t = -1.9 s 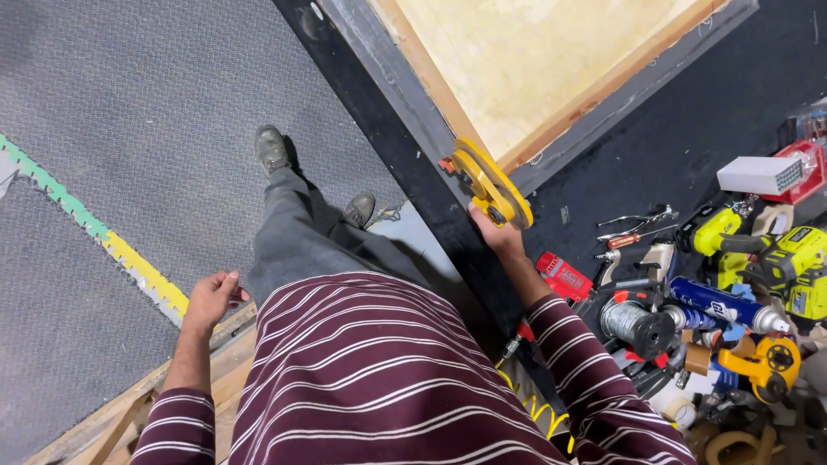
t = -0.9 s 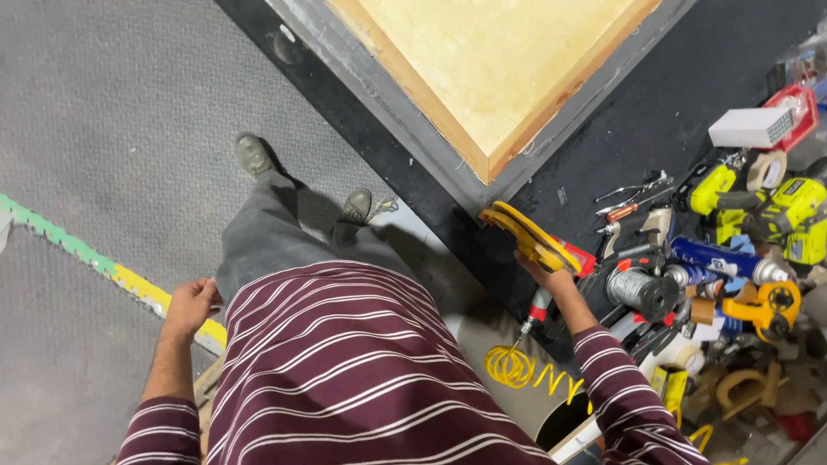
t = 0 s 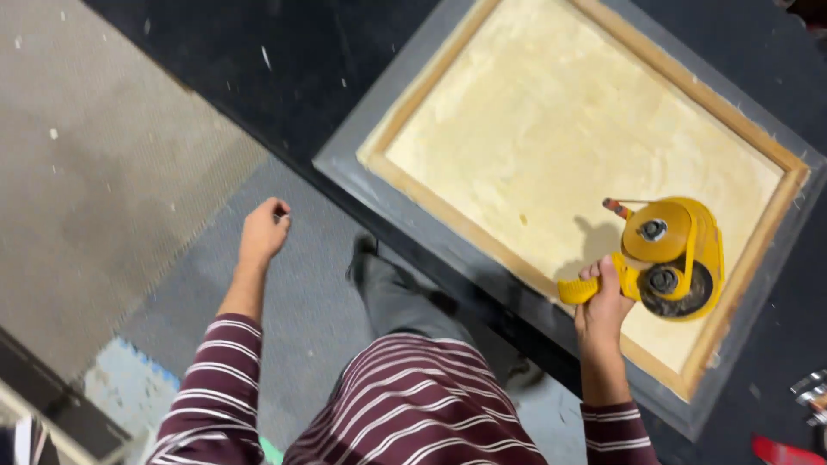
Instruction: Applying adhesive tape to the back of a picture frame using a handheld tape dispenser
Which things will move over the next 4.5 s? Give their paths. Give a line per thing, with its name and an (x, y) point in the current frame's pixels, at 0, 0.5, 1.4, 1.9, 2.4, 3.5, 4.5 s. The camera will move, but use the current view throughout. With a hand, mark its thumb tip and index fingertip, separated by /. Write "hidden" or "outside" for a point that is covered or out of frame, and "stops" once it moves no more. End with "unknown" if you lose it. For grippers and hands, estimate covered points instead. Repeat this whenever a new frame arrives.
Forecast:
yellow handheld tape dispenser: (663, 260) (510, 8) outside outside outside (382, 85) (322, 184)
left hand: (288, 218)/(287, 213) (254, 97)/(257, 90) outside outside outside (319, 21)/outside (256, 154)/(276, 115)
right hand: (605, 256)/(612, 268) (472, 18)/(471, 32) outside outside outside (352, 84)/(358, 102) (291, 188)/(294, 197)

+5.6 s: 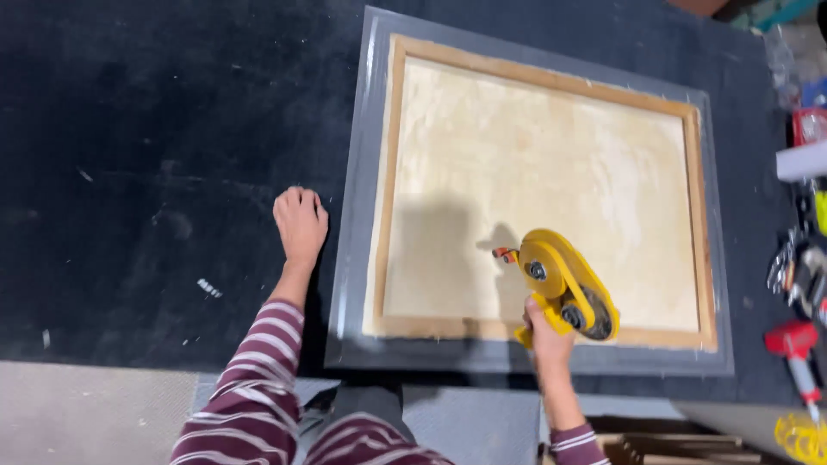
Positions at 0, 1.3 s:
yellow handheld tape dispenser: (563, 285) outside
left hand: (317, 209)/(313, 209) (343, 157)/(326, 131)
right hand: (527, 299)/(535, 309) (432, 6)/outside

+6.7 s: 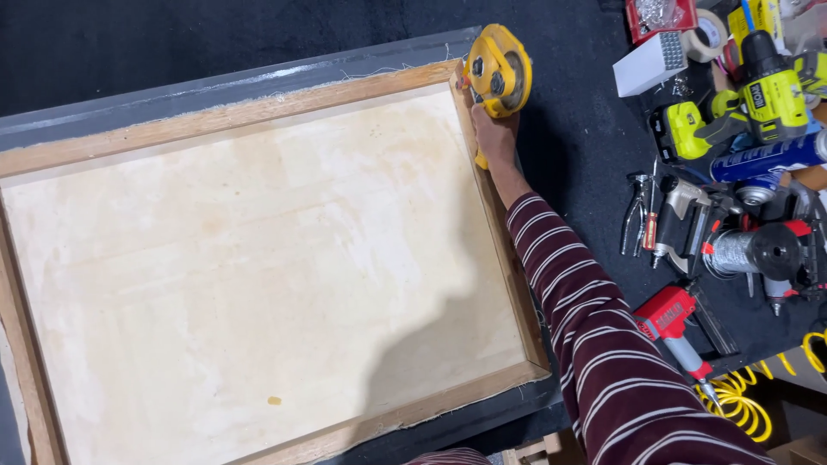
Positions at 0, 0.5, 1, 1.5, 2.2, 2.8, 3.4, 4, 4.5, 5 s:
yellow handheld tape dispenser: (496, 75) (511, 131) (532, 191) (554, 266) (573, 340) (587, 397) (585, 420) outside outside outside
right hand: (479, 106)/(485, 103) (490, 166)/(502, 153) (511, 222)/(519, 210) (530, 290)/(541, 273) (551, 366)/(559, 351) (564, 418)/(568, 429) (556, 446)/(572, 464) outside outside outside

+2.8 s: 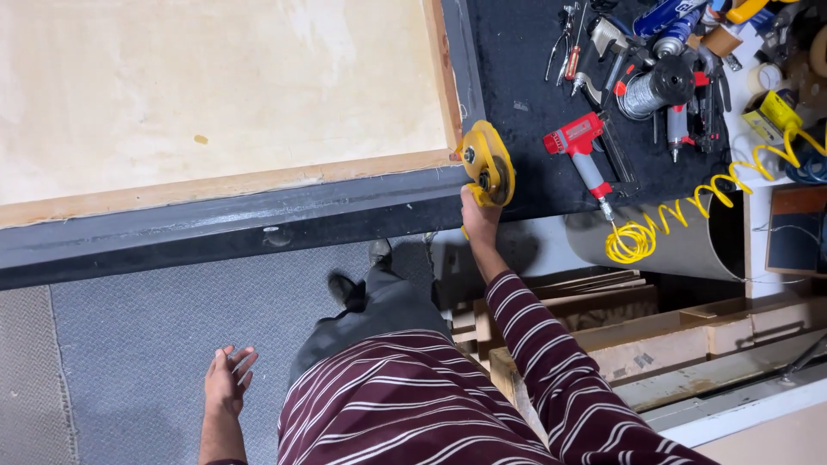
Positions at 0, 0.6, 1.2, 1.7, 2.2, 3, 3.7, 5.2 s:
yellow handheld tape dispenser: (486, 165) (480, 180) outside outside (2, 194) (176, 174) (259, 165) (439, 143)
left hand: (217, 350)/(233, 345) (219, 361)/(225, 356) (130, 441)/(144, 428) (98, 445)/(116, 430) (120, 436)/(133, 421) (180, 409)/(190, 397) (227, 403)/(237, 392) (324, 376)/(328, 367)
right hand: (465, 190)/(468, 199) (454, 208)/(465, 221) outside/(4, 196) outside (7, 235)/(33, 207) (182, 206)/(193, 187) (261, 195)/(272, 181) (435, 166)/(447, 157)

